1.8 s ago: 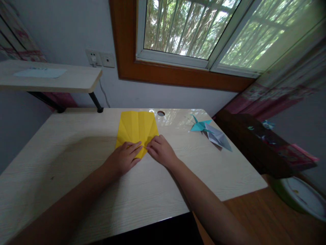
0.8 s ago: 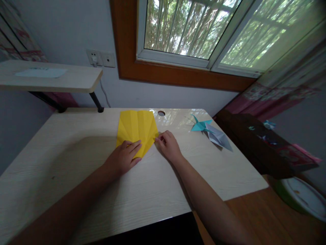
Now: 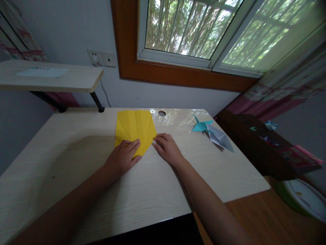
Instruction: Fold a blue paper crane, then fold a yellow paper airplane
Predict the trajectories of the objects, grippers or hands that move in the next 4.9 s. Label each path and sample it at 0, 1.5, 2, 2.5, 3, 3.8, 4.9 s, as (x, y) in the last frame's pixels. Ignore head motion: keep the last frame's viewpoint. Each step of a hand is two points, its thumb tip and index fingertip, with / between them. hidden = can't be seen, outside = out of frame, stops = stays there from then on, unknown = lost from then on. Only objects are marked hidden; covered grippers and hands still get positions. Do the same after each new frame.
yellow folded paper sheet: (135, 131) (135, 131) (135, 131) (135, 131) (141, 135) (143, 137) (143, 138)
left hand: (140, 156)/(141, 143) (139, 156)/(140, 143) (138, 157)/(143, 152) (138, 164)/(144, 159) (141, 173)/(151, 165) (138, 168)/(146, 161) (139, 168)/(147, 161)
right hand: (154, 144)/(153, 139) (149, 154)/(144, 149) (151, 153)/(147, 145) (157, 145)/(155, 138) (153, 145)/(151, 138) (149, 159)/(147, 144) (148, 169)/(147, 144)

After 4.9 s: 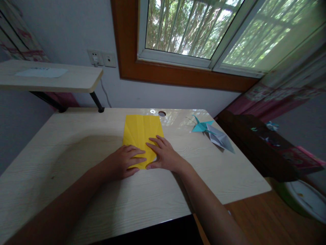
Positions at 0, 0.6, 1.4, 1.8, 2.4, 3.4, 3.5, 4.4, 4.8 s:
left hand: (138, 169)/(147, 161) (138, 169)/(148, 161) (139, 169)/(148, 160) (139, 169)/(148, 161) (139, 169)/(148, 160) (142, 169)/(148, 155) (143, 169)/(149, 154) stops
right hand: (148, 170)/(147, 145) (148, 166)/(147, 144) (166, 140)/(165, 130) (168, 136)/(166, 129) (154, 149)/(152, 144) (156, 149)/(154, 143) (156, 149)/(154, 143) (166, 142)/(164, 131) (169, 140)/(165, 130)

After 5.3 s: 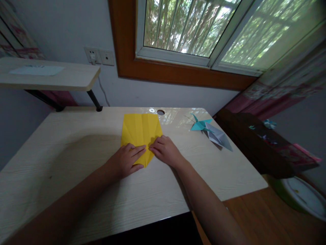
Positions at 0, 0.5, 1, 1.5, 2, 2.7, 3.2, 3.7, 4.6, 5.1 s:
left hand: (143, 166)/(147, 150) (142, 165)/(146, 150) (142, 165)/(146, 150) (142, 165)/(146, 150) (142, 165)/(146, 150) (142, 165)/(146, 150) (142, 165)/(147, 150) (136, 154)/(140, 147) (120, 138)/(124, 135) (124, 146)/(131, 140)
right hand: (151, 149)/(150, 148) (148, 161)/(147, 146) (146, 167)/(147, 145) (146, 165)/(148, 141) (159, 145)/(161, 135) (160, 139)/(158, 137) (151, 150)/(150, 143) stops

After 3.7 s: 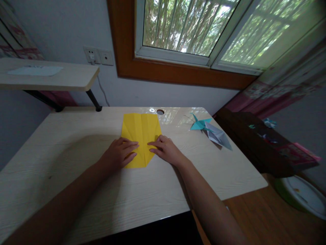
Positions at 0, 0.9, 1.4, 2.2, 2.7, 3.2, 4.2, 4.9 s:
yellow folded paper sheet: (141, 137) (141, 137) (142, 136) (138, 139) (138, 139) (141, 137) (143, 135) (148, 132)
left hand: (135, 153)/(139, 147) (119, 138)/(123, 135) (123, 146)/(130, 140) (131, 148)/(132, 140) (128, 153)/(141, 150) (136, 160)/(143, 152) (135, 160)/(142, 152) (136, 165)/(144, 162)
right hand: (151, 150)/(148, 144) (151, 150)/(148, 144) (151, 150)/(148, 144) (145, 159)/(144, 149) (144, 159)/(144, 149) (146, 154)/(147, 145) (147, 150)/(143, 144) (149, 146)/(147, 140)

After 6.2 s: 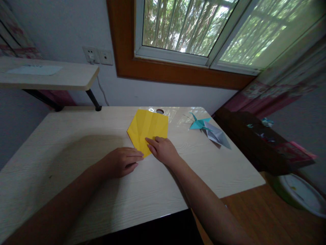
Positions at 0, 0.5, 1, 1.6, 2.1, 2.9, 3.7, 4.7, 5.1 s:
left hand: (136, 163)/(145, 161) (135, 158)/(141, 156) (135, 158)/(141, 156) (134, 151)/(138, 144) (130, 147)/(133, 140) (133, 151)/(138, 145) (135, 161)/(142, 160) (133, 163)/(141, 162) (133, 157)/(140, 155)

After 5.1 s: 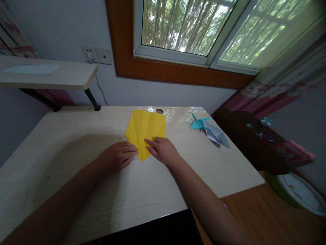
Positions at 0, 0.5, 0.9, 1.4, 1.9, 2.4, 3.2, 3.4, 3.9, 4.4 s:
yellow folded paper sheet: (146, 133) (146, 133) (146, 133) (146, 133) (142, 135) (137, 138) stops
left hand: (132, 157)/(140, 155) (127, 146)/(131, 143) (125, 144)/(128, 139) (124, 144)/(128, 137) (130, 149)/(136, 146) (135, 159)/(140, 156) (135, 157)/(140, 147) stops
right hand: (148, 147)/(146, 140) (148, 147)/(146, 140) (148, 147)/(146, 140) (148, 147)/(146, 141) (145, 151)/(143, 143) (146, 153)/(142, 148) (149, 150)/(145, 144) (150, 149)/(146, 144) (158, 142)/(152, 138) (156, 144)/(152, 140)

